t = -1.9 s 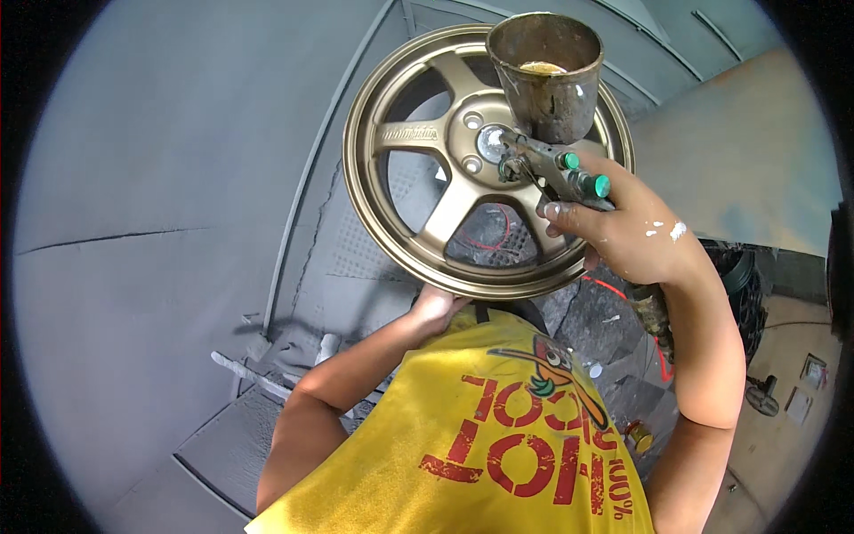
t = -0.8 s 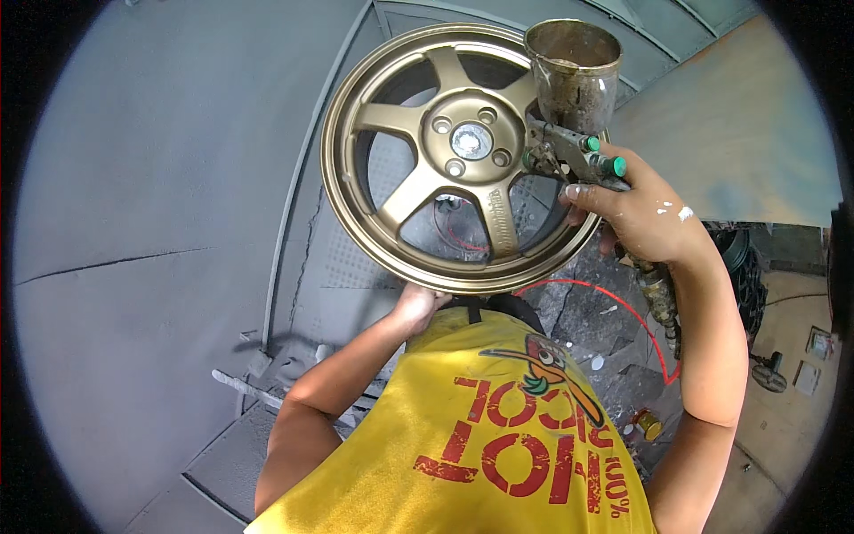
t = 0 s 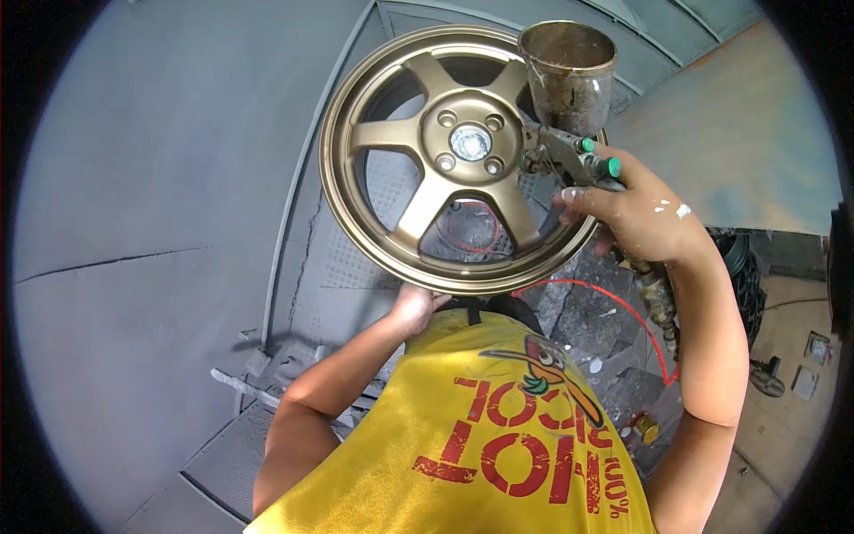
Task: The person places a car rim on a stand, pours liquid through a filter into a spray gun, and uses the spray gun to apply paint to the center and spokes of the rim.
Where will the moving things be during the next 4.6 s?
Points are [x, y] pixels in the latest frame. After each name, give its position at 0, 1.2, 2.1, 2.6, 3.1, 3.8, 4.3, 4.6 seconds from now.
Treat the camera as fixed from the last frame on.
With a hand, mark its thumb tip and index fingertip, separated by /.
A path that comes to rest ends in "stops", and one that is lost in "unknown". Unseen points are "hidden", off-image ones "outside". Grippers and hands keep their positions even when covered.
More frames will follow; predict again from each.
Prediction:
gold six-spoke car rim: [470, 143] [484, 151] [487, 145] [489, 146] [485, 139] [472, 141] [470, 145] [474, 148]
metal spray gun with paint cup: [568, 139] [565, 114] [547, 130] [550, 116] [551, 135] [558, 144] [567, 132] [587, 124]
left hand: [439, 272]/[446, 268] [419, 279]/[429, 271] [426, 262]/[435, 261] [452, 282]/[459, 275] [401, 241]/[408, 238] [459, 301]/[470, 281] [452, 286]/[453, 286] [452, 280]/[455, 287]
right hand: [568, 192]/[568, 164] [557, 167]/[554, 147] [553, 193]/[546, 149] [551, 178]/[549, 136] [556, 202]/[547, 165] [567, 206]/[563, 177] [566, 182]/[567, 150] [586, 180]/[586, 140]

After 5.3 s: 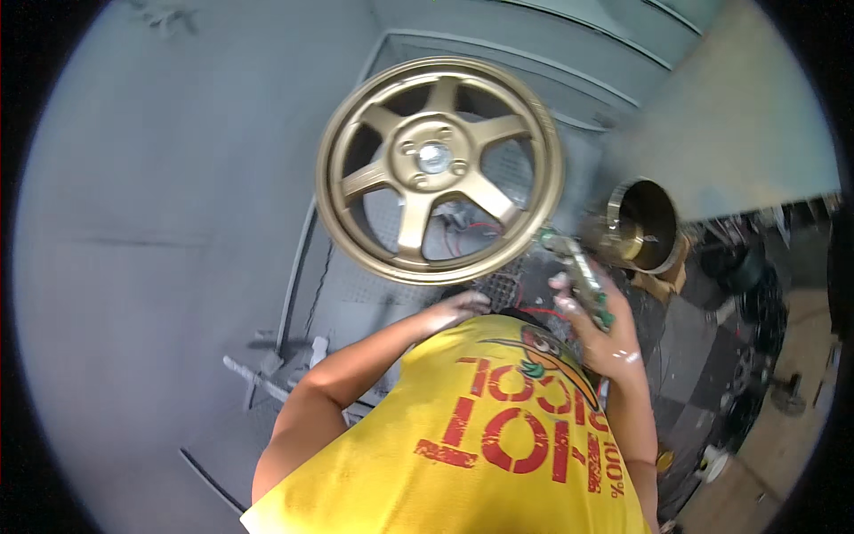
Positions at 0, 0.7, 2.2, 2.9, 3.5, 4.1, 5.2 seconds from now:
gold six-spoke car rim: [434, 159] [439, 157] [457, 157] [473, 143] stops
metal spray gun with paint cup: [590, 260] [623, 243] [591, 237] [637, 191] [644, 184] [647, 198] [668, 214]
left hand: [478, 314]/[489, 305] [399, 272]/[404, 263] [427, 270]/[439, 267] [406, 235]/[413, 233] [473, 253]/[482, 255] [424, 248]/[429, 240] [464, 263]/[473, 263]
right hand: [565, 305]/[572, 258] [604, 291]/[598, 241] [588, 291]/[582, 247] [640, 233]/[628, 205] [656, 224]/[639, 203] [654, 240]/[642, 216] [672, 265]/[669, 236]

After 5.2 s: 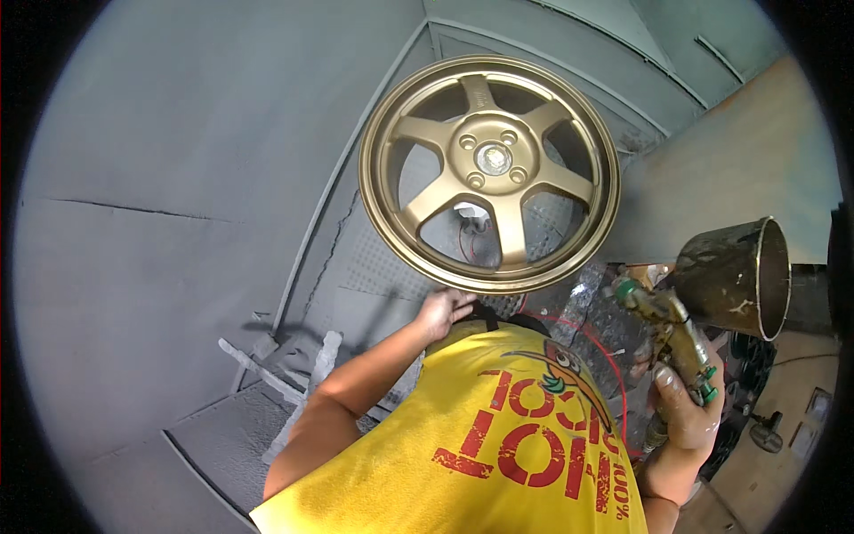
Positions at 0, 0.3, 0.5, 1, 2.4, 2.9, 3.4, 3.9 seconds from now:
gold six-spoke car rim: [492, 159] [487, 161] [485, 160] [477, 161] [469, 159] [479, 160] stops
metal spray gun with paint cup: [675, 312] [682, 304] [699, 303] [718, 288] [709, 301] [720, 279] [712, 302] [716, 307]
left hand: [462, 287]/[471, 286] [450, 278]/[459, 272] [459, 286]/[464, 274] [458, 281]/[467, 283] [399, 244]/[405, 244] [415, 255]/[432, 251] [447, 268]/[466, 264] [423, 255]/[438, 256]
right hand: [662, 373]/[670, 330] [661, 360]/[674, 313] [680, 360]/[689, 313] [704, 328]/[708, 291] [697, 351]/[695, 301] [705, 315]/[706, 282] [702, 341]/[698, 302] [703, 346]/[704, 308]

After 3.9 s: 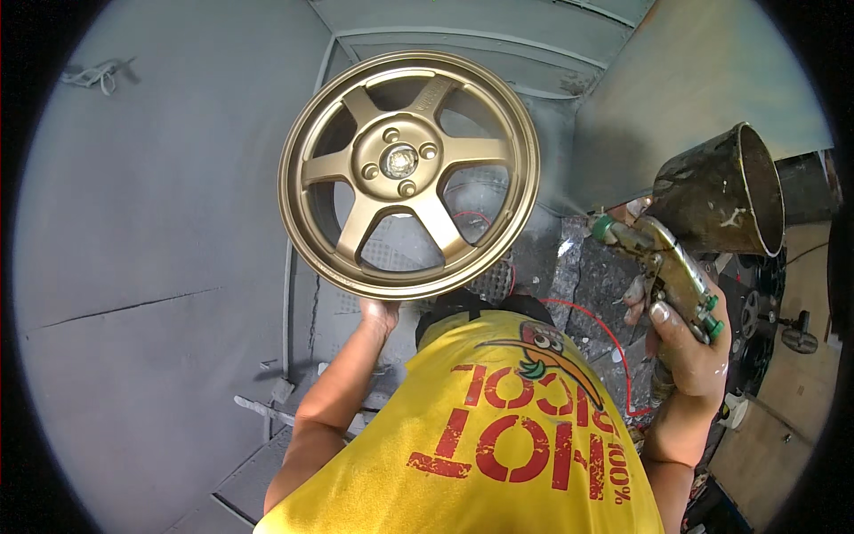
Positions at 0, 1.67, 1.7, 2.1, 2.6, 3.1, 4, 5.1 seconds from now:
gold six-spoke car rim: [399, 162] [392, 181] [391, 184] [390, 189] [386, 192] [380, 201] [364, 227] [344, 249]
metal spray gun with paint cup: [667, 248] [638, 378] [636, 381] [658, 379] [638, 399] [595, 459] [534, 500] [498, 511]
left hand: [368, 272]/[386, 267] [346, 285]/[364, 277] [344, 286]/[361, 277] [367, 305]/[383, 297] [372, 307]/[392, 301] [338, 297]/[354, 289] [356, 337]/[380, 327] [328, 343]/[340, 336]
right hand: [657, 309]/[655, 253] [620, 436]/[629, 368] [616, 440]/[626, 373] [625, 429]/[645, 372] [605, 450]/[627, 388] [569, 508]/[589, 443] [507, 532]/[535, 484] [471, 530]/[497, 497]

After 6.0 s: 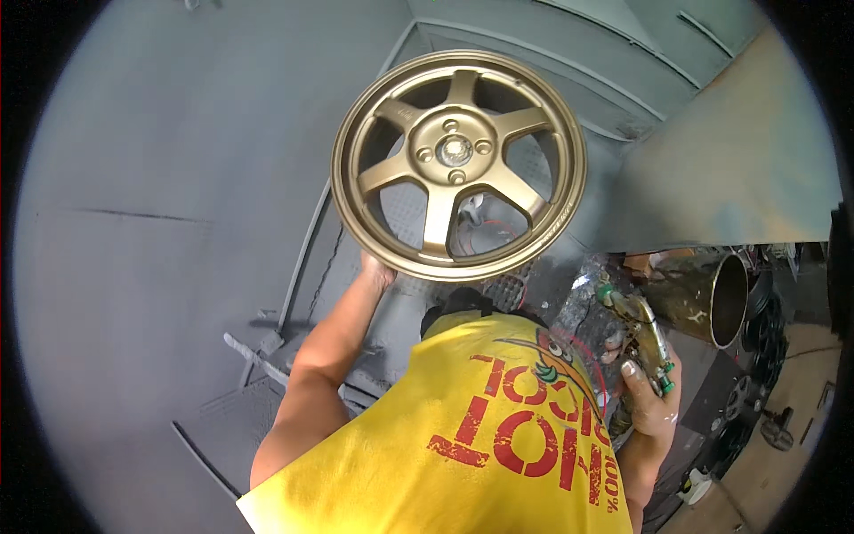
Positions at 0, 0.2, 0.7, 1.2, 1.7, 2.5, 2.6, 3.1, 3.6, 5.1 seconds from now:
metal spray gun with paint cup: [646, 318] [626, 321] [583, 321] [628, 298] [589, 312] [618, 297] [597, 309] [608, 300] [598, 309] [593, 294]
left hand: [380, 227]/[397, 225] [380, 238]/[394, 234] [383, 245]/[398, 239] [404, 257]/[421, 251] [463, 274]/[476, 270] [407, 254]/[421, 248] [416, 258]/[429, 251] [436, 270]/[448, 265] [415, 254]/[428, 248] [446, 273]/[454, 267]
right hand: [629, 364]/[635, 317] [612, 369]/[619, 322] [588, 366]/[578, 320] [618, 345]/[631, 311] [592, 357]/[580, 330] [613, 349]/[620, 314] [599, 360]/[597, 324] [602, 343]/[608, 315] [602, 355]/[602, 325] [587, 334]/[587, 310]

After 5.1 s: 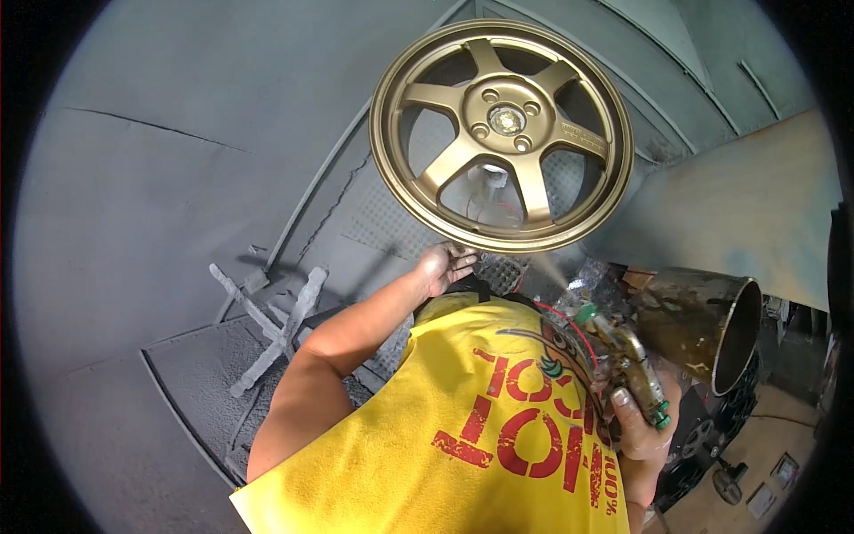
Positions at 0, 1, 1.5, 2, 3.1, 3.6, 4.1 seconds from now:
metal spray gun with paint cup: [635, 347] [641, 344] [657, 346] [656, 343] [612, 326] [638, 320] [702, 281]
left hand: [457, 251]/[467, 246] [469, 262]/[481, 253] [439, 232]/[450, 227] [480, 263]/[490, 258] [529, 263]/[536, 260] [435, 340]/[443, 350] [405, 211]/[424, 220]
right hand: [618, 393]/[620, 360] [626, 393]/[632, 347] [642, 399]/[658, 361] [638, 393]/[648, 357] [604, 359]/[599, 334] [617, 339]/[632, 318] [675, 312]/[684, 279]

